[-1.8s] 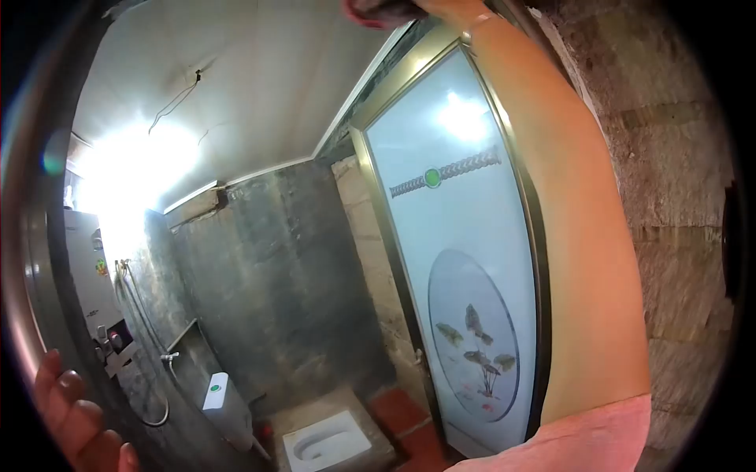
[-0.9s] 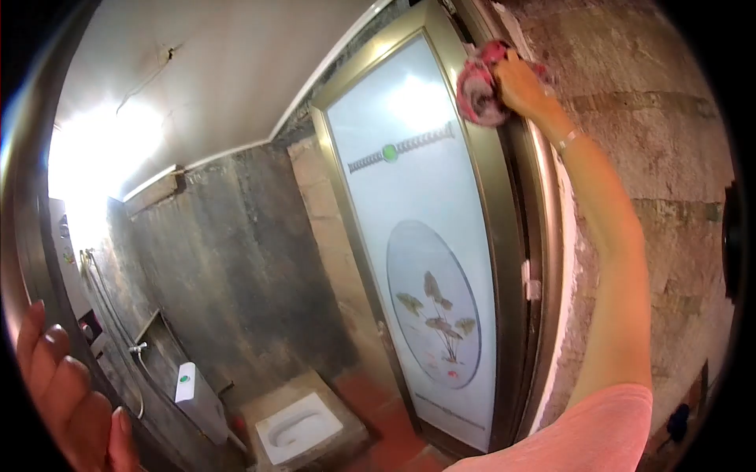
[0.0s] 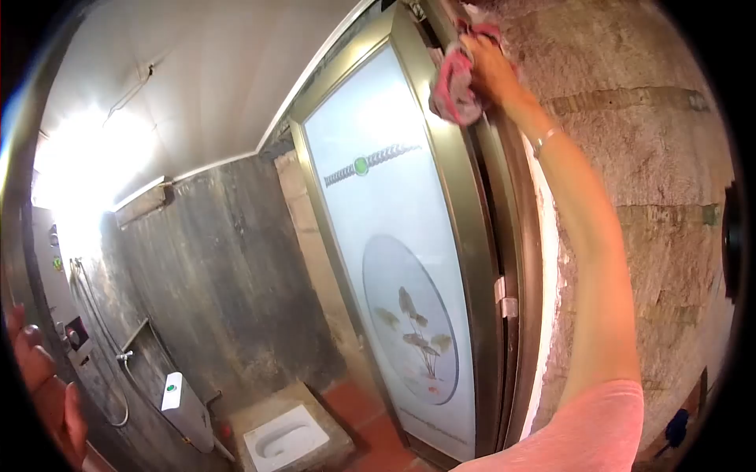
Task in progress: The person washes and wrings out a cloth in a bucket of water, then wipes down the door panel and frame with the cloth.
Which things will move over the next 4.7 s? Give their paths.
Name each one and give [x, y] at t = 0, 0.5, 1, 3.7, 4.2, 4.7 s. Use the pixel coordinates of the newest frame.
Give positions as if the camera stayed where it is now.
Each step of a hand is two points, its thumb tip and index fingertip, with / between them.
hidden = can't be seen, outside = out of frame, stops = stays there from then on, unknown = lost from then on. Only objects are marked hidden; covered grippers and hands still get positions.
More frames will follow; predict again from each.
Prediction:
pink and grey cloth: [461, 78] [414, 39] [472, 107] [506, 219] [505, 256] [502, 290]
left hand: [54, 387]/[36, 357] [73, 370]/[58, 366] [67, 375]/[52, 372] [77, 380]/[62, 414] unknown
right hand: [468, 60]/[459, 37] [420, 19]/[425, 15] [469, 92]/[461, 70] [503, 201]/[493, 177] unknown

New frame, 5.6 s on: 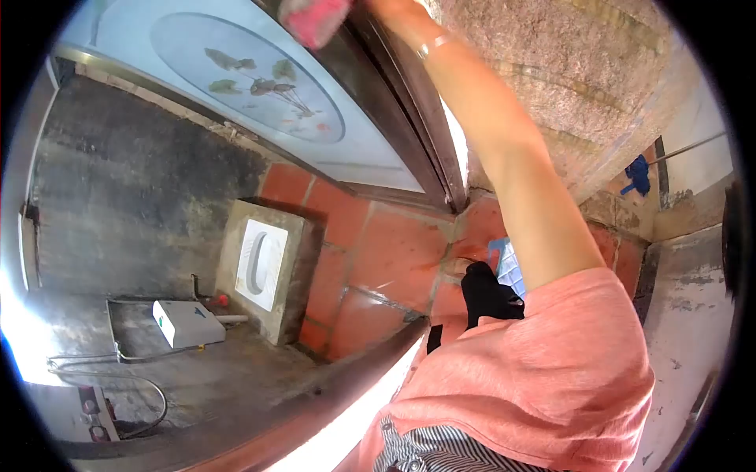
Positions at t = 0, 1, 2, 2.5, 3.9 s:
pink and grey cloth: [314, 18] [468, 232] [515, 301] [517, 269] [461, 155]
blue plastic stool: [508, 267] [508, 267] [520, 286] [553, 268] [559, 229]
right hand: outside [476, 221]/[473, 215] [515, 300]/[521, 292] [519, 265]/[523, 252] [470, 200]/[473, 139]

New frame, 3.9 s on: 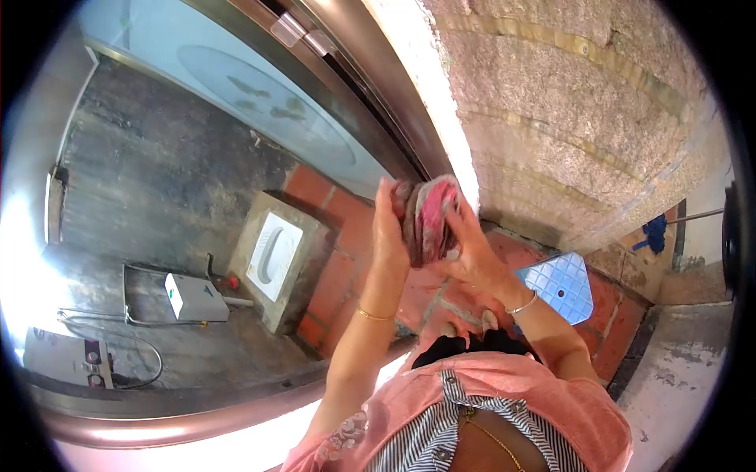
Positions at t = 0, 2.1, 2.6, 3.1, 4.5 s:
pink and grey cloth: [428, 219] hidden [270, 40] hidden [393, 216]

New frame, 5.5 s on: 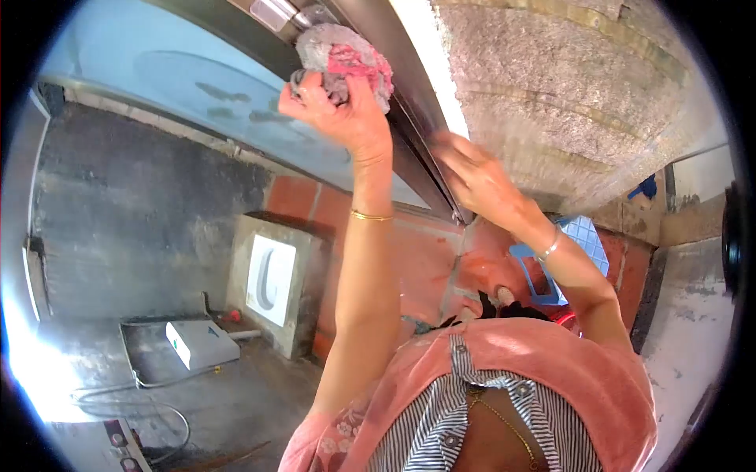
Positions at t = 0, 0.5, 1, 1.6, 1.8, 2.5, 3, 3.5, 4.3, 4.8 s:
pink and grey cloth: [345, 66] [398, 119] [414, 146] [395, 115] [423, 155] [446, 123] [422, 139] [407, 175] [416, 161] [396, 112]
left hand: [350, 72]/[327, 75] [380, 111]/[370, 115] [399, 143]/[395, 146] [368, 111]/[366, 111] [405, 152]/[405, 154] [424, 128]/[408, 114] [377, 147]/[363, 140] [370, 174]/[389, 149] [389, 163]/[393, 138] [380, 113]/[384, 104]
right hand: [452, 172]/[440, 153] [575, 248]/[572, 240] [565, 242]/[562, 233] [577, 258]/[575, 253] [562, 244]/[559, 238] [450, 143]/[440, 97] [431, 157]/[411, 138] [416, 158]/[418, 149] [409, 109]/[407, 94] [385, 79]/[411, 62]

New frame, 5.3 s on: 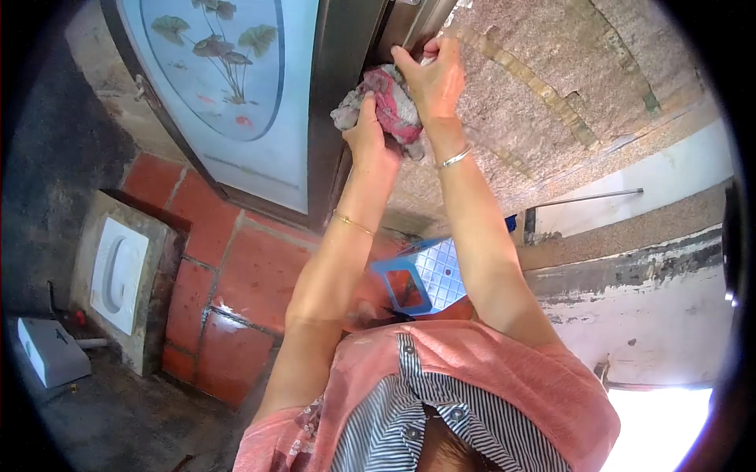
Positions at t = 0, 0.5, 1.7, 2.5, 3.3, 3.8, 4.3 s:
pink and grey cloth: [385, 106] [375, 115] [367, 134] [358, 163] [428, 86] [355, 180] [357, 178]
left hand: [370, 94]/[372, 92] [368, 104]/[364, 101] [372, 141]/[361, 129] [364, 171]/[353, 157] [336, 148]/[319, 133] [342, 157]/[330, 141] [331, 165]/[325, 153]
right hand: [395, 56]/[429, 52] [382, 63]/[434, 51] [462, 232]/[462, 230] [439, 222]/[438, 218] [439, 101]/[444, 79] [352, 196]/[355, 182] [361, 185]/[366, 176]

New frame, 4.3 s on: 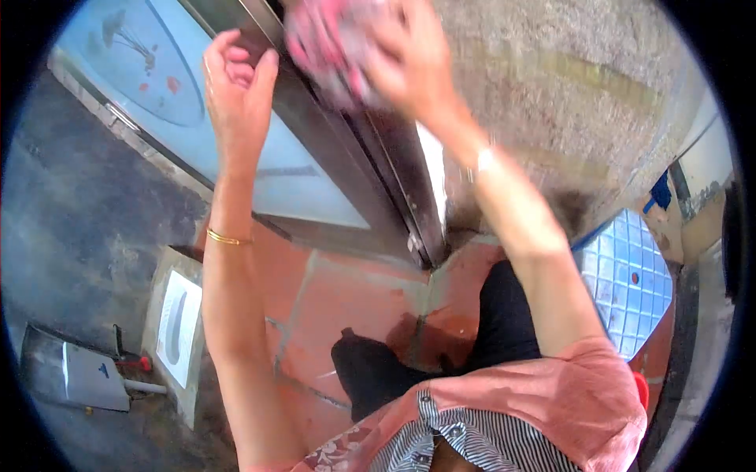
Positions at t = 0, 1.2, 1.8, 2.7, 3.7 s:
pink and grey cloth: [338, 50] [414, 201] [400, 162] [425, 203] [448, 252]
left hand: [273, 55]/[244, 35] [349, 31]/[313, 1] [339, 32]/outside [372, 26]/outside [383, 29]/outside
right hand: [364, 67]/[360, 37] [403, 220]/[418, 201] [390, 185]/[404, 173] [413, 216]/[435, 197] [444, 239]/[453, 237]

